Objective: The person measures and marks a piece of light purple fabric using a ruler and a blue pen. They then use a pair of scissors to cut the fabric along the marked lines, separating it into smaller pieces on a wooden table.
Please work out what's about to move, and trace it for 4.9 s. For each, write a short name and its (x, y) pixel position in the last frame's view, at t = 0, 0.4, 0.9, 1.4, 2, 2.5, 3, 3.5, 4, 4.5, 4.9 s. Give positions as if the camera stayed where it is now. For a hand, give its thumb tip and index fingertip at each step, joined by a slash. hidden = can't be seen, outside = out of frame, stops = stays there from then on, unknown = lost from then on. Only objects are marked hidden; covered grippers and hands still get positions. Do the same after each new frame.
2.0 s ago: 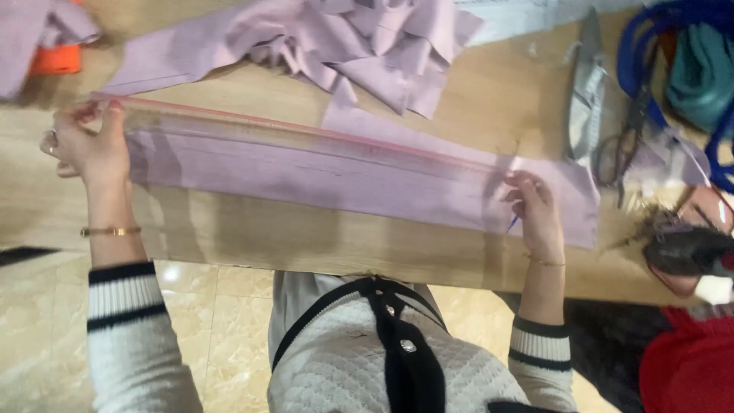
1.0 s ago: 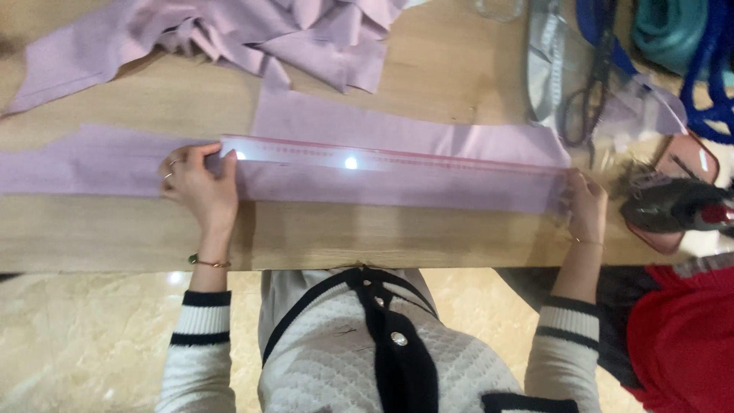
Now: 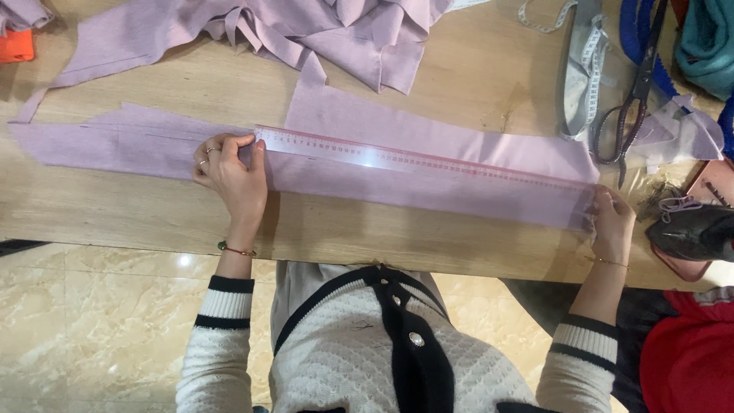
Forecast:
clear ruler with red edge: (424, 168) (423, 165) (428, 166) (425, 166) (421, 164) (394, 159) (396, 158) (393, 159) (409, 162) (439, 164) (432, 167)
thin blue pen: hidden hidden hidden hidden (518, 193) (291, 175) (333, 183) (316, 174) (405, 194) (468, 195) (500, 203)
left hand: (260, 142)/(253, 143) (263, 141)/(251, 142) (256, 145)/(247, 142) (256, 145)/(246, 143) (288, 138)/(293, 131) (322, 136)/(335, 156) (333, 142)/(354, 161) (330, 141)/(359, 161) (376, 150)/(366, 158) (426, 159)/(430, 174) (476, 170)/(474, 178)
right hand: (599, 192)/(590, 186) (603, 193)/(592, 186) (609, 189)/(606, 208) (606, 189)/(598, 182) (545, 192)/(554, 179) (294, 188)/(285, 181) (339, 198)/(330, 190) (316, 189)/(311, 183) (413, 212)/(404, 198) (484, 214)/(475, 201) (514, 221)/(500, 206)

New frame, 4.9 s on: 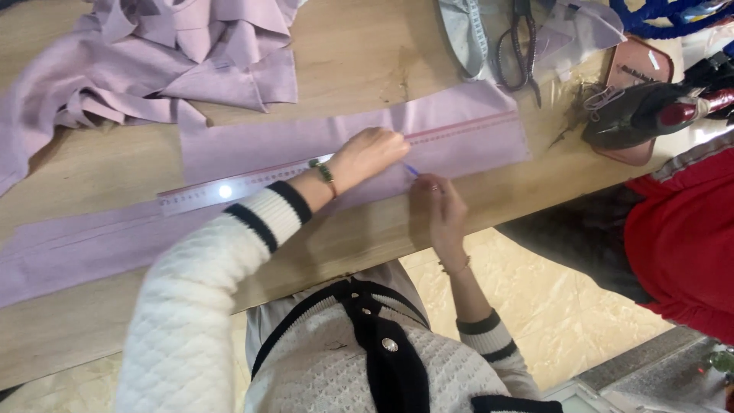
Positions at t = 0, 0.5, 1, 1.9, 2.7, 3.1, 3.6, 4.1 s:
clear ruler with red edge: (350, 161) (334, 169) (325, 173) (331, 158) (367, 3) outside (337, 18) (337, 18)
thin blue pen: (417, 174) (501, 148) (496, 149) hidden hidden (361, 48) (344, 123) (347, 107)
left hand: (395, 146)/(396, 154) (423, 140)/(424, 154) (456, 137)/(466, 141) (404, 216)/(410, 207) (37, 299)/outside (69, 257)/(23, 244) (72, 251)/(14, 235) (13, 271)/outside
right hand: (436, 186)/(420, 177) (526, 152)/(510, 149) (523, 151)/(507, 148) (435, 153)/(433, 127) (388, 51)/(394, 55) (294, 90)/(295, 65) (298, 188)/(279, 157) (305, 168)/(286, 134)

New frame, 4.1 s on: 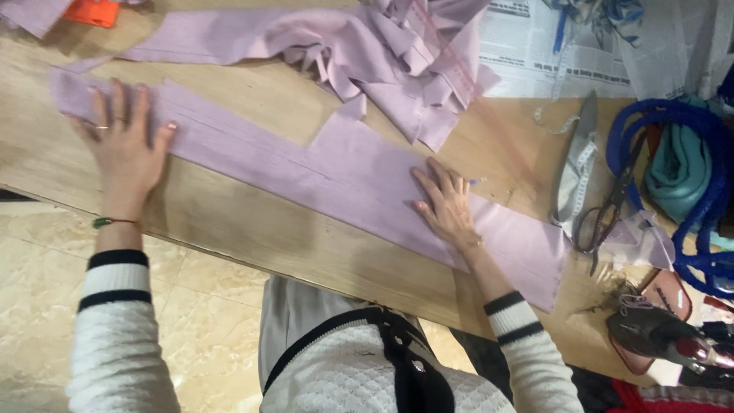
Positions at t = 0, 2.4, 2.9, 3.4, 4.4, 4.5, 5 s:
thin blue pen: (470, 182) (454, 191) stops
large dark tailor's scissors: (608, 206) (664, 311) (636, 308) (636, 310) (629, 308) (627, 308) (613, 305)
left hand: (170, 123)/(143, 82) (563, 315)/(545, 299) (566, 309)/(555, 296) (564, 310)/(559, 299) (567, 311)/(564, 301) (572, 311)/(566, 302) (575, 313)/(569, 302)
right hand: (415, 203)/(415, 170) (710, 340)/(670, 312) (674, 334)/(638, 308) (663, 327)/(624, 304) (648, 322)/(614, 300) (658, 315)/(614, 300) (617, 309)/(582, 297)

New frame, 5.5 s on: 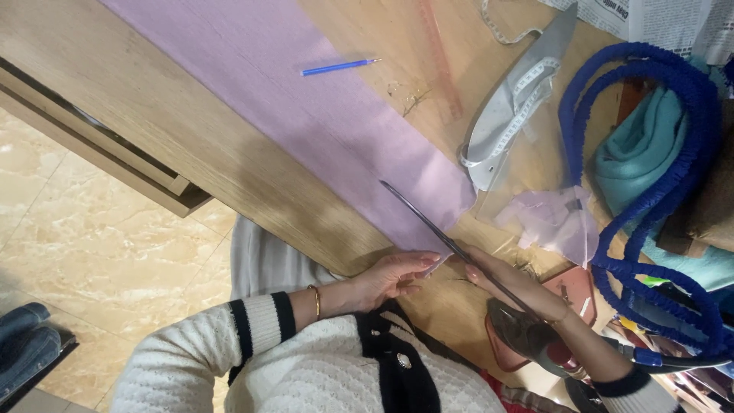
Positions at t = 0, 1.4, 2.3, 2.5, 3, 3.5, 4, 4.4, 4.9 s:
large dark tailor's scissors: (459, 252) (413, 211) (383, 184) (368, 171) (352, 160) (338, 144) (308, 118) (312, 119) (269, 82)
left hand: (431, 262)/(439, 255) (431, 266)/(439, 258) (397, 284)/(409, 264) (300, 182)/(307, 159) (194, 77)/(183, 35) (197, 82)/(188, 38) (196, 84)/(185, 36) (196, 82)/(181, 28) (193, 81)/(159, 12)
right hand: (464, 259)/(447, 247) (411, 221)/(412, 232) (380, 191)/(387, 203) (364, 184)/(370, 188) (349, 167)/(363, 189) (334, 152)/(349, 177) (300, 123)/(319, 146) (302, 126)/(320, 143) (250, 88)/(277, 112)

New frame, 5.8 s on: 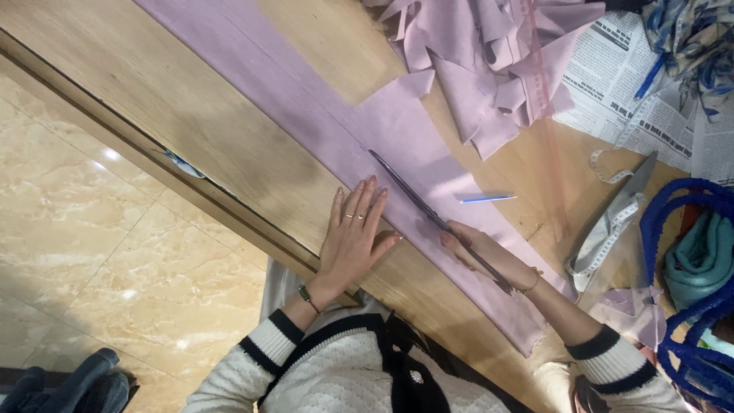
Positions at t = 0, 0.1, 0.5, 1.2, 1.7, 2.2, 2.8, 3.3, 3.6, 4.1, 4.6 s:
large dark tailor's scissors: (438, 220) (433, 214) (419, 202) (396, 179) (369, 154) (363, 147) (337, 123) (307, 95) (302, 91) (265, 61) (242, 39)
right hand: (438, 231)/(447, 248) (434, 227)/(439, 241) (418, 214)/(421, 222) (394, 189)/(402, 202) (371, 167)/(380, 181) (362, 156)/(376, 180) (336, 128)/(352, 157) (300, 101)/(324, 131) (291, 96)/(320, 128) (256, 67)/(295, 90) (230, 46)/(262, 80)

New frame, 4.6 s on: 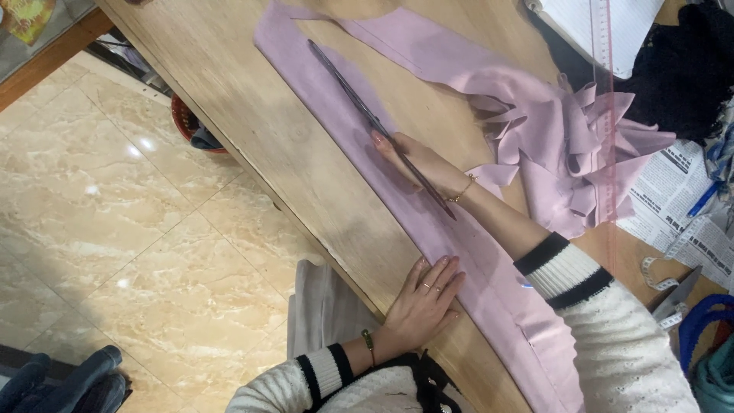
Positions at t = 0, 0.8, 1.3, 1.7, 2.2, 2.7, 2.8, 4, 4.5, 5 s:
large dark tailor's scissors: (380, 127) (371, 121) (444, 176) (472, 224) (434, 167) (423, 158) (420, 153) (403, 143) (403, 139) (393, 135)
long light purple fabric piece: (432, 229) (432, 229) (441, 249) (379, 285) (372, 286) stops
left hand: (459, 314)/(463, 274) (450, 300)/(450, 287) (392, 117)/(336, 79) (359, 217)/(344, 164) (332, 196)/(325, 155) (324, 193)/(330, 157) stops
right hand: (374, 136)/(382, 158) (366, 126)/(377, 153) (437, 184)/(441, 186) (481, 232)/(467, 246) (443, 167)/(445, 200) (433, 166)/(450, 194) (425, 159)/(442, 182) (396, 154)/(409, 158) (398, 156)/(418, 161) (393, 148)/(416, 152)

